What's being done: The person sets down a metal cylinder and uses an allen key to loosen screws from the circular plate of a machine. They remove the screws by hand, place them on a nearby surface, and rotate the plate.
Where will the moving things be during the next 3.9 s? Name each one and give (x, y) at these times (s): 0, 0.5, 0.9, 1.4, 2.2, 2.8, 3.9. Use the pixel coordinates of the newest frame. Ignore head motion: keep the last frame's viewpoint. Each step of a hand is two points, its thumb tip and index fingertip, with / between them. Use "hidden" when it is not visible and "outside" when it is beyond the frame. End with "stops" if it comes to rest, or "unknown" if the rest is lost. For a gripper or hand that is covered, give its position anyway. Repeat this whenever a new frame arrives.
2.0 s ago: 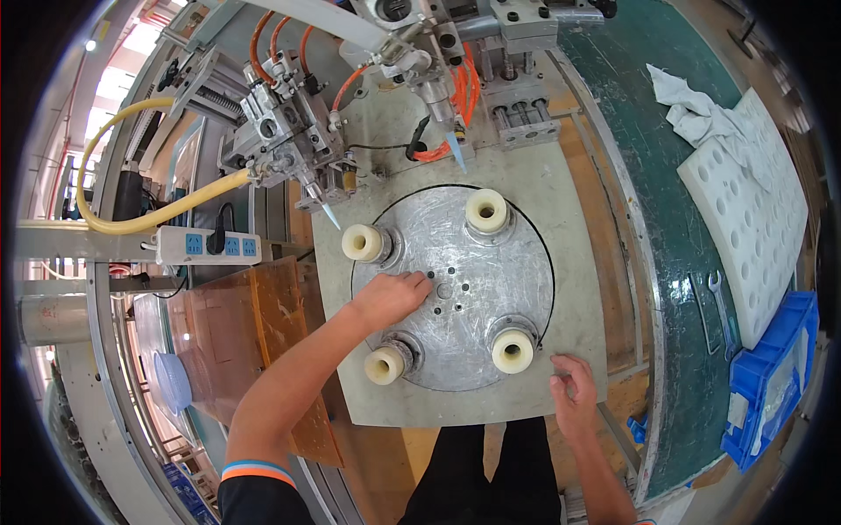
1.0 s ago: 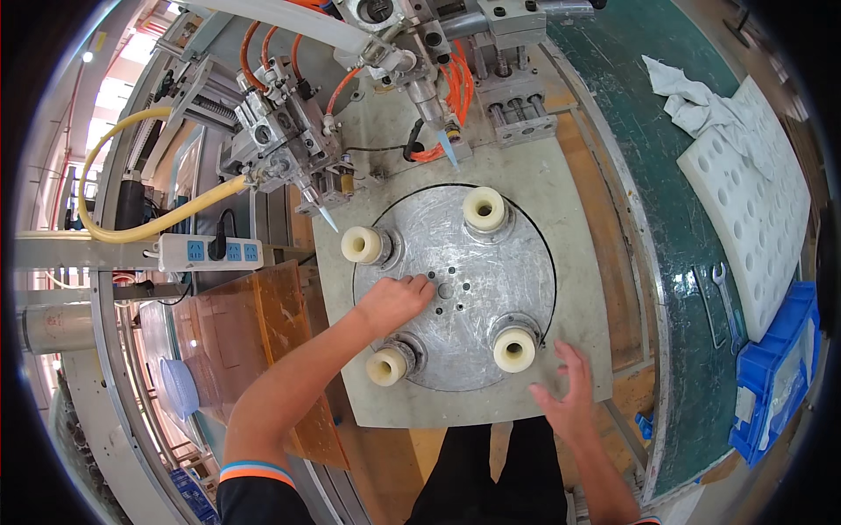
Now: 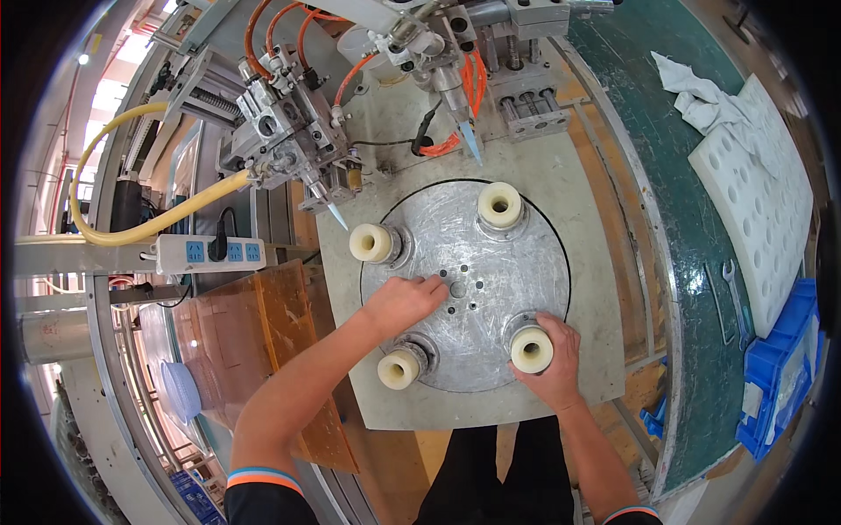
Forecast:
metal allen key: (717, 304) (717, 304) (717, 304) (717, 304) (717, 304) (734, 293) (421, 303)
left hand: (426, 300)/(433, 290) (419, 300)/(421, 292) (425, 298)/(429, 292) (429, 296)/(429, 287) (411, 295)/(414, 290) (427, 299)/(431, 289) (443, 302)/(441, 286)

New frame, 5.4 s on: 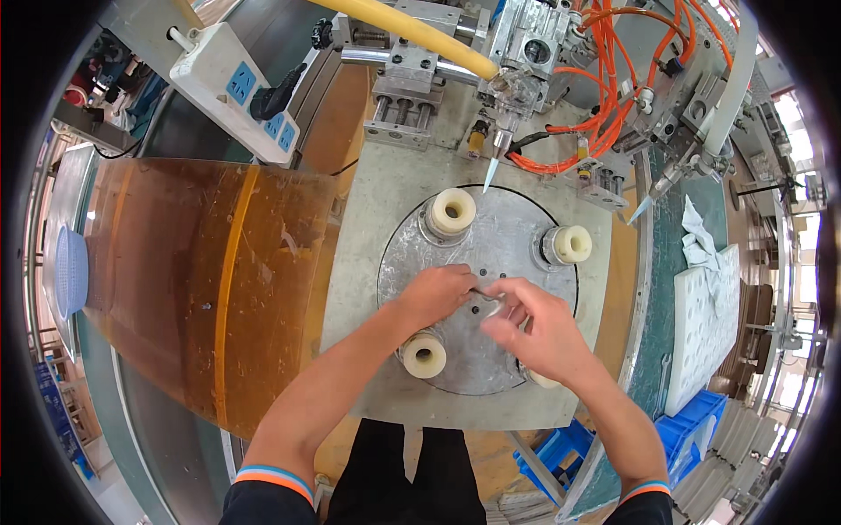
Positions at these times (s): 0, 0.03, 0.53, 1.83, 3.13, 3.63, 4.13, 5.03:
metal allen key: (486, 294) (485, 294) (483, 292) (581, 414) hidden hidden hidden hidden
left hand: (470, 295)/(470, 289) (471, 295)/(471, 289) (460, 295)/(469, 285) (453, 291)/(460, 278) (441, 284)/(451, 277) (448, 283)/(455, 277) (460, 290)/(467, 286) (467, 292)/(469, 285)
right hand: (497, 319)/(495, 299) (495, 320)/(494, 301) (517, 308)/(508, 302) (595, 381)/(600, 368) (520, 379)/(539, 354) (524, 376)/(540, 355) (533, 375)/(545, 354) (537, 370)/(549, 352)

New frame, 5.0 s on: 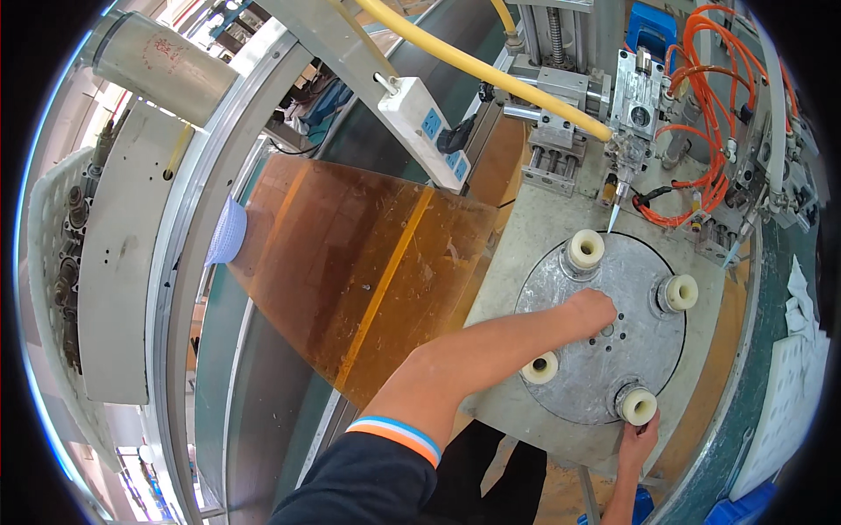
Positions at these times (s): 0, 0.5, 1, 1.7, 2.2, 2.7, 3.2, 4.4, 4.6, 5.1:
metal allen key: hidden hidden hidden hidden hidden hidden hidden (646, 434) (643, 413) (644, 350)
small dark screw: hidden hidden hidden hidden (581, 310) (364, 287) (350, 281) stops
left hand: (588, 328)/(592, 322) (584, 320)/(586, 313) (579, 317)/(583, 311) (578, 320)/(587, 316) (572, 316)/(569, 319) (358, 293)/(367, 287) (358, 309)/(341, 290) (597, 467)/(614, 437) (601, 413)/(603, 393) (597, 357)/(604, 348)
right hand: (630, 416)/(646, 401) (626, 419)/(641, 403) (623, 418)/(639, 402) (624, 419)/(640, 402) (625, 420)/(639, 402) (640, 429)/(645, 421) (614, 461)/(617, 452) (709, 416)/(706, 389) (710, 397)/(703, 369) (675, 368)/(679, 352)

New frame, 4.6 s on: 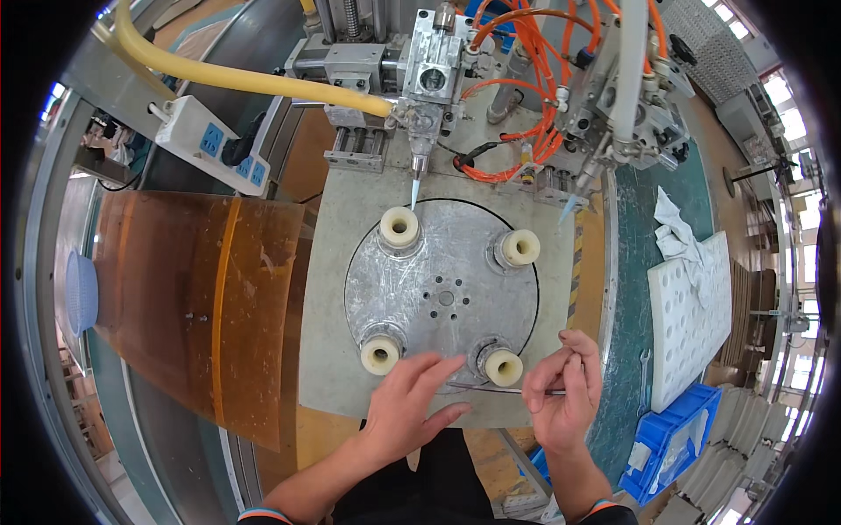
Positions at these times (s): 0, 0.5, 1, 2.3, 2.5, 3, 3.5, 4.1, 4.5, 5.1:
metal allen key: (499, 388) (486, 320) (496, 288) (465, 289) (468, 277) (463, 278) (462, 277) (468, 279) (451, 277) (583, 314)
left hand: (459, 391)/(453, 373) (438, 336)/(443, 325) (427, 307)/(431, 282) (440, 287)/(443, 279) (439, 284)/(439, 279) (434, 284)/(440, 281) (439, 287)/(441, 280) (438, 287)/(442, 281) (438, 286)/(438, 277) (428, 283)/(433, 275)
right hand: (575, 357)/(557, 332) (525, 334)/(527, 315) (529, 296)/(522, 295) (472, 283)/(481, 278) (477, 266)/(486, 263) (471, 279)/(467, 258) (469, 284)/(470, 272) (475, 285)/(473, 257) (471, 281)/(464, 268) (617, 337)/(612, 325)

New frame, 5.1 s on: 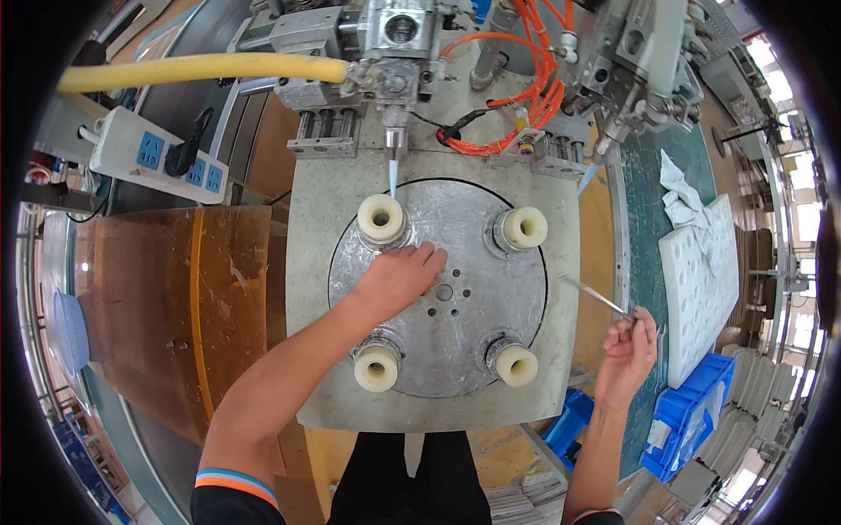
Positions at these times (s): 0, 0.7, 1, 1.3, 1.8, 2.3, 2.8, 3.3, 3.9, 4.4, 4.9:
metal allen key: (599, 298) (566, 332) (568, 337) hidden hidden hidden hidden hidden hidden hidden hidden
small dark screw: hidden hidden hidden hidden hidden hidden hidden hidden (436, 264) (156, 390) hidden
left hand: (421, 276)/(426, 266) (414, 274)/(421, 264) (418, 272)/(426, 261) (409, 270)/(419, 260) (426, 272)/(425, 266) (434, 274)/(432, 271) (418, 276)/(431, 266) (421, 274)/(422, 261) (421, 274)/(425, 287) (180, 380)/(184, 378) (183, 362)/(177, 356)
right hand: (638, 322)/(632, 308) (597, 359)/(587, 353) (600, 365)/(589, 359) (592, 370)/(578, 374) (506, 375)/(522, 339) (510, 374)/(526, 335) (504, 376)/(524, 340) (502, 376)/(520, 342) (509, 381)/(526, 346) (572, 359)/(571, 344) (605, 335)/(600, 324)

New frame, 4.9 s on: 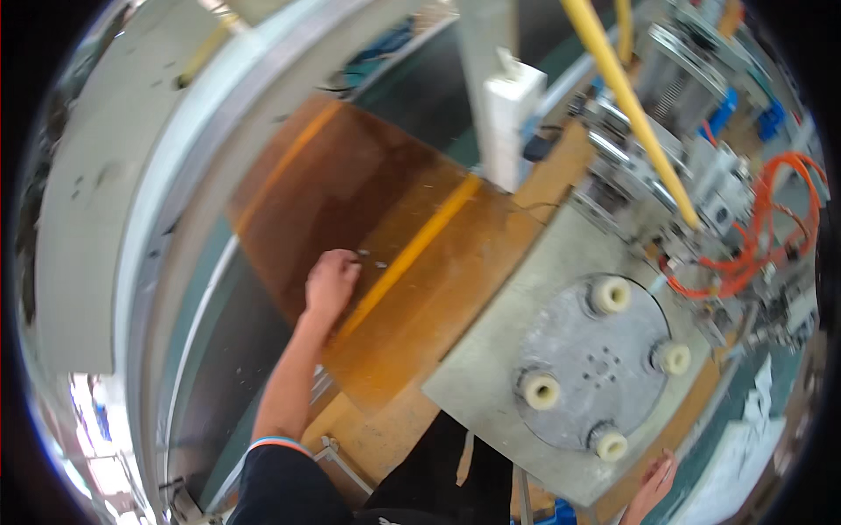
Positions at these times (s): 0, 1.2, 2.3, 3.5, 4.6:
metal allen key: hidden (620, 387) (605, 372) (639, 410) (657, 475)
left hand: (355, 267)/(350, 258) (338, 255)/(338, 250) (602, 375)/(610, 364) (592, 362)/(594, 356) (575, 323)/(583, 314)
right hand: (661, 459)/(662, 451) (640, 399)/(641, 394) (640, 409)/(632, 386) (669, 444)/(673, 437) outside

